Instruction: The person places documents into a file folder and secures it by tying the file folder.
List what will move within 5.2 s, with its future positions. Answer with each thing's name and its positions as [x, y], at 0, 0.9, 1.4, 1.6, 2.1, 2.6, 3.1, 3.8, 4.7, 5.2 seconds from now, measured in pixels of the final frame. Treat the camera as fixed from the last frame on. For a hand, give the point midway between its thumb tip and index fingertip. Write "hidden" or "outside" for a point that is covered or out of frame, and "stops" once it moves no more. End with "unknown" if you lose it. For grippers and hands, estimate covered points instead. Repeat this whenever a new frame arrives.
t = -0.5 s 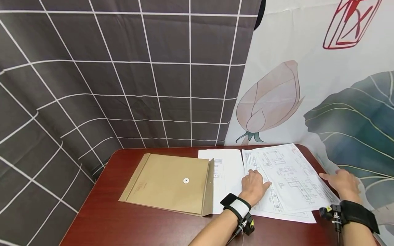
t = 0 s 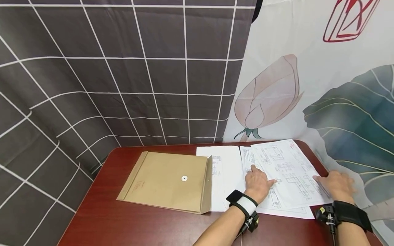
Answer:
white drawing sheet with red mark: [289, 172] [286, 171] [287, 170] [288, 170] [284, 164] [272, 163] [258, 165] [244, 178] [230, 177] [225, 174]
left hand: [268, 176] [274, 184] [270, 180] [271, 180] [266, 177] [244, 163] [216, 152] [196, 163] [185, 178] [182, 180]
right hand: [328, 180] [314, 178] [310, 177] [312, 175] [311, 166] [297, 159] [282, 158] [265, 165] [275, 151] [274, 152]

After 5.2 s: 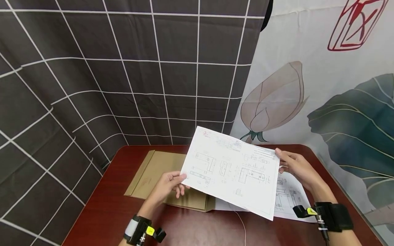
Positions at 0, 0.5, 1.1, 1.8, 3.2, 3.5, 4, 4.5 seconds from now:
white drawing sheet with red mark: [233, 172] [234, 173] [238, 174] [249, 166] [259, 170] [263, 173] [254, 181] [246, 187]
left hand: [190, 178] [191, 183] [195, 191] [205, 200] [212, 194] [211, 194] [211, 192] [207, 189]
right hand: [279, 153] [275, 153] [278, 152] [290, 151] [304, 157] [307, 162] [293, 171] [284, 176]

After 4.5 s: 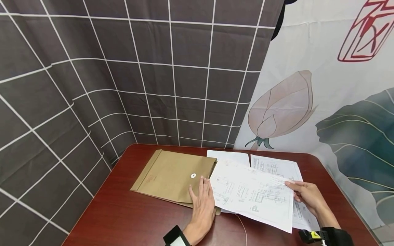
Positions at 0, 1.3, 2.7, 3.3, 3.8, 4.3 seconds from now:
white drawing sheet with red mark: [250, 191] [242, 188] [232, 182] [228, 182] [224, 182] [222, 182]
right hand: [289, 183] [274, 173] [258, 166] [250, 165] [243, 164] [239, 164]

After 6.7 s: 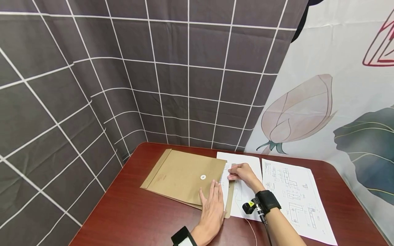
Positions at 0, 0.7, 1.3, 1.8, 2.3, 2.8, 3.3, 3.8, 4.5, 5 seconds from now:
right hand: [232, 171] [228, 170] [224, 180] [224, 184] [224, 182] [223, 185] [232, 183] [273, 177] [332, 197] [332, 211]

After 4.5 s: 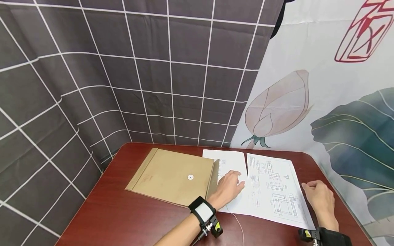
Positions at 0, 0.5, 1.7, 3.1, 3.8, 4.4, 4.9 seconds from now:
white technical drawing sheet: [276, 187] [276, 187] [277, 189] [272, 179] [256, 185] [245, 185] [235, 170]
left hand: [245, 179] [249, 182] [255, 186] [250, 185] [217, 164] [205, 169] [196, 165]
right hand: [311, 186] [311, 199] [306, 202] [301, 181] [281, 176] [272, 178] [285, 171]

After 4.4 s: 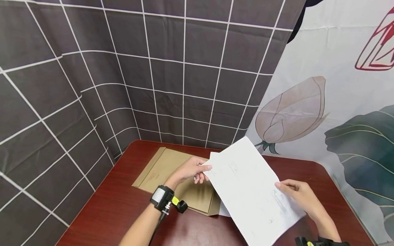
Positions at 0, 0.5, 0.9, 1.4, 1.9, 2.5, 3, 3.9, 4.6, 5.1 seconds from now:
white technical drawing sheet: [253, 191] [243, 175] [240, 170] [239, 173] [240, 173] [248, 169] [251, 171] [257, 174] [264, 179] [267, 187]
left hand: [212, 172] [204, 167] [201, 168] [199, 173] [199, 181] [198, 184] [215, 202] [219, 211] [217, 200] [216, 197]
right hand: [281, 186] [295, 179] [290, 166] [280, 163] [280, 157] [292, 156] [296, 159] [302, 164] [308, 170] [310, 180]

